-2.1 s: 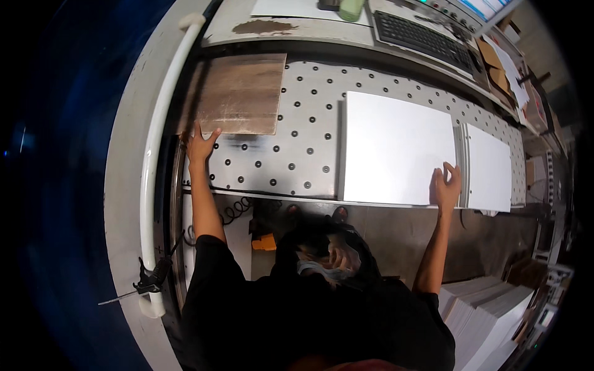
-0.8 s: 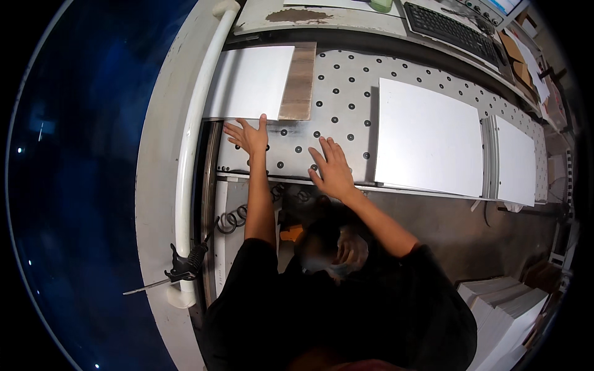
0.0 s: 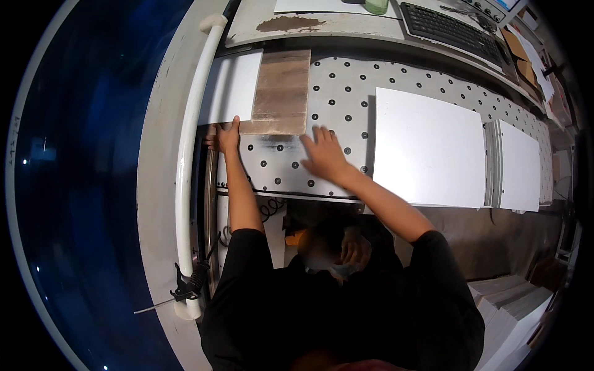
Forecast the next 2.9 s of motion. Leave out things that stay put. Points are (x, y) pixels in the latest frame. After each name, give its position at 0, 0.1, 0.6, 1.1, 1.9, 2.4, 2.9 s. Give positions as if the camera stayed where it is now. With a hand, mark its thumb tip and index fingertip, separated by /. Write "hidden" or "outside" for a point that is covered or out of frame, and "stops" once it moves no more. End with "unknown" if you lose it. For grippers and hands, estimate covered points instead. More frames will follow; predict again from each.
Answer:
white sheet: (228, 88) (234, 85) (237, 88) (229, 90) (232, 90) (239, 89) (243, 84)
brown wooden board: (274, 94) (278, 92) (276, 92) (282, 90) (284, 90) (287, 92) (282, 91)
left hand: (238, 117)/(210, 123) (244, 115)/(215, 121) (244, 117)/(216, 122) (241, 120)/(214, 126) (243, 120)/(215, 126) (246, 117)/(219, 123) (248, 111)/(221, 117)
right hand: (304, 161)/(303, 135) (307, 143)/(310, 114) (305, 133)/(304, 112) (258, 134)/(253, 109) (253, 133)/(251, 113) (256, 132)/(253, 112) (279, 162)/(277, 147)

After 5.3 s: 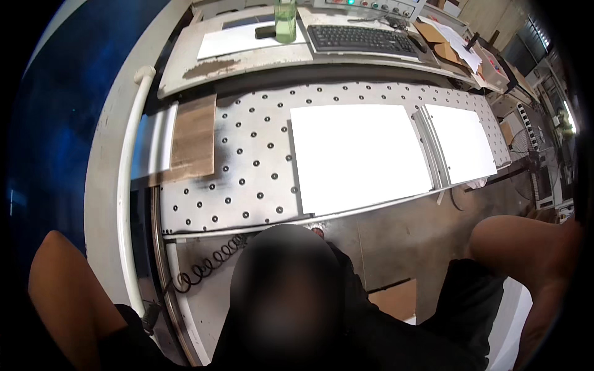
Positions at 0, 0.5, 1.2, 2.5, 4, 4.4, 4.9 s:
white sheet: (156, 141) (156, 141) (156, 141) (156, 141) (156, 141) (182, 131) (207, 158)
black air blow gun with coiled hose: (148, 317) (148, 317) (195, 262) (285, 242) (328, 167) (302, 217) (315, 200)

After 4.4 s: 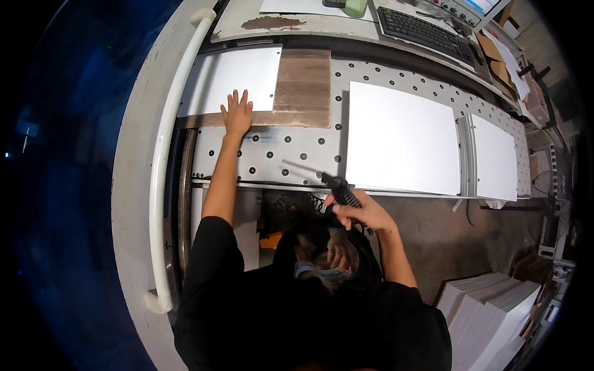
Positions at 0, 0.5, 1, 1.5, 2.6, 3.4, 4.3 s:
white sheet: (232, 81) (256, 112) (272, 130) (272, 130) (272, 130) (273, 127) (420, 161)
black air blow gun with coiled hose: (341, 190) (354, 176) (262, 178) (219, 172) (152, 258) (158, 260) (158, 260)
left hand: (249, 103)/(245, 92) (282, 147)/(277, 131) (272, 177)/(264, 165) (220, 160)/(230, 158) (150, 249)/(120, 271) (214, 136)/(203, 136) (361, 142)/(353, 133)
right hand: (333, 207)/(329, 206) (343, 190)/(341, 187) (285, 208)/(273, 172) (365, 122)/(362, 115) (369, 122)/(363, 122) (299, 180)/(312, 160) (441, 220)/(450, 208)

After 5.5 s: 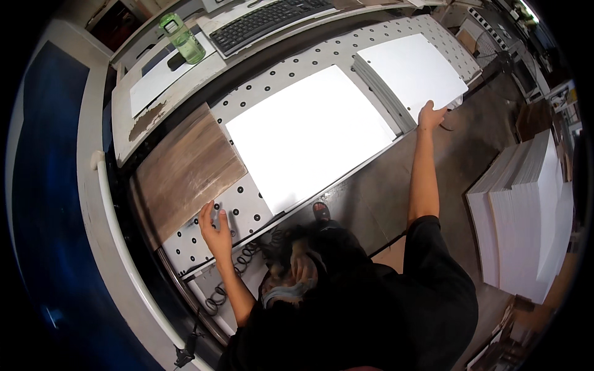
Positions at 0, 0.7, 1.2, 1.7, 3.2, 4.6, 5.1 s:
white sheet: (311, 133) (311, 133) (304, 132) (241, 157) (155, 185) (151, 191) (149, 192)
brown wooden board: (187, 172) (178, 174) (171, 181) (165, 188) (189, 167) (177, 178) (176, 178)
left hand: (222, 211)/(213, 202) (203, 194)/(178, 193) unknown
right hand: (430, 101)/(442, 103) (375, 118)/(381, 103) (362, 124)/(365, 112) (306, 136)/(305, 130) (241, 221)/(231, 204) (211, 197)/(198, 177) (207, 196)/(194, 183)

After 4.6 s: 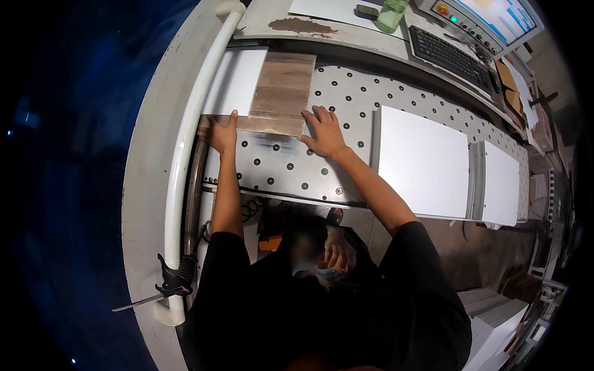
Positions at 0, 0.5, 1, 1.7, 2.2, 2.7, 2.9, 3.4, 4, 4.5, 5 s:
white sheet: (232, 83) (232, 81) (223, 88) (224, 86) (225, 89) (227, 87) (225, 88) (224, 93) (228, 88) (232, 82) (234, 79)
brown wooden board: (276, 95) (277, 93) (273, 103) (276, 104) (281, 103) (282, 101) (283, 102) (282, 106) (283, 104) (283, 99) (286, 94)
left hand: (236, 112)/(204, 115) (238, 112)/(206, 114) (227, 118)/(197, 119) (228, 117)/(198, 119) (231, 117)/(201, 117) (230, 116)/(200, 117) (230, 115)/(203, 114) (215, 116)/(200, 118) (216, 115)/(198, 114) stops
right hand: (301, 138)/(306, 112) (301, 135)/(300, 114) (243, 132)/(241, 108) (243, 132)/(241, 110) (241, 119)/(245, 96) (240, 119)/(241, 96) (239, 117)/(241, 96) (249, 120)/(246, 100) (244, 119)/(243, 100) (239, 118)/(242, 100) (238, 120)/(240, 101)

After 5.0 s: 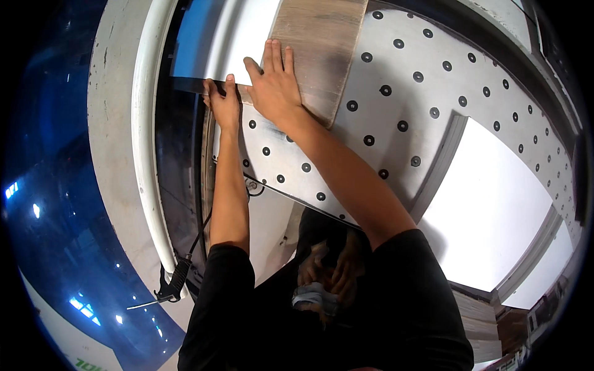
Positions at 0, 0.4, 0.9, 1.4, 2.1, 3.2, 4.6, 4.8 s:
white sheet: (227, 37) (223, 38) (215, 44) (224, 45) (184, 94) (184, 94) hidden hidden
brown wooden board: (309, 56) (307, 52) (299, 54) (272, 69) (231, 140) (231, 140) hidden hidden
black air blow gun with coiled hose: (173, 283) (173, 283) (173, 283) (173, 283) (173, 283) (278, 229) (331, 283) (313, 288)
left hand: (230, 76)/(209, 78) (233, 76)/(210, 78) (237, 75)/(211, 78) (243, 66)/(216, 70) (278, 152)/(262, 133) (287, 232)/(293, 220) (336, 292)/(344, 284) (317, 297)/(328, 289)
right hand: (249, 84)/(251, 57) (251, 84)/(252, 58) (251, 84)/(251, 57) (269, 123)/(266, 101) (292, 171)/(290, 148) (341, 174)/(331, 165) (332, 174)/(325, 176) (331, 176)/(325, 179)

